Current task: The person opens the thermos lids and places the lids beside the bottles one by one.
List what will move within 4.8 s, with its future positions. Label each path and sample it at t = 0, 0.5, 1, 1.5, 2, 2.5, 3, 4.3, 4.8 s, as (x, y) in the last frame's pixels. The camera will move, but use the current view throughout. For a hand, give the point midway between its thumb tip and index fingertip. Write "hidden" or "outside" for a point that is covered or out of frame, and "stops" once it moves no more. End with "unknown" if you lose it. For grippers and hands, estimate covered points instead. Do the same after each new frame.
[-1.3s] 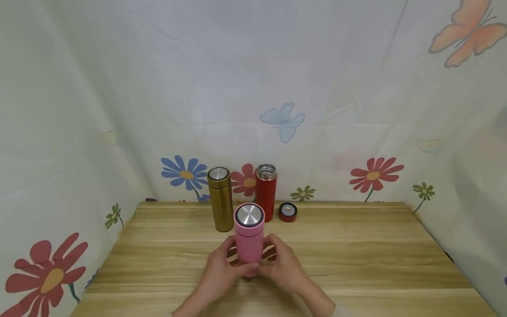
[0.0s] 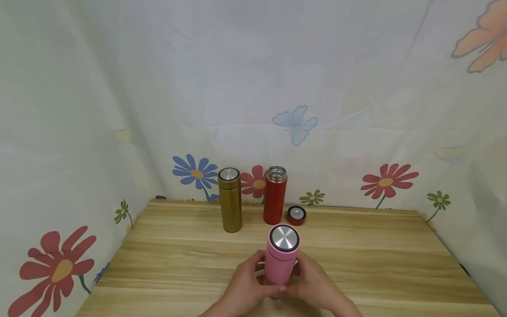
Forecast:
right hand: (273, 270) (272, 270) (274, 272) (273, 274) (279, 261) (271, 236) stops

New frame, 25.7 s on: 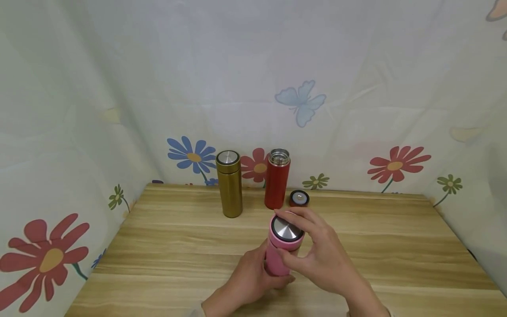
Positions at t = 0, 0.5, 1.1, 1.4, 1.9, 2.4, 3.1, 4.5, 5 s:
pink thermos lid with silver top: (287, 229) (286, 230) (286, 229) (286, 229) (286, 229) (287, 227) (287, 226) (295, 222) (301, 223)
right hand: (272, 229) (271, 228) (269, 227) (269, 226) (270, 226) (274, 227) (275, 226) (281, 220) (287, 220)

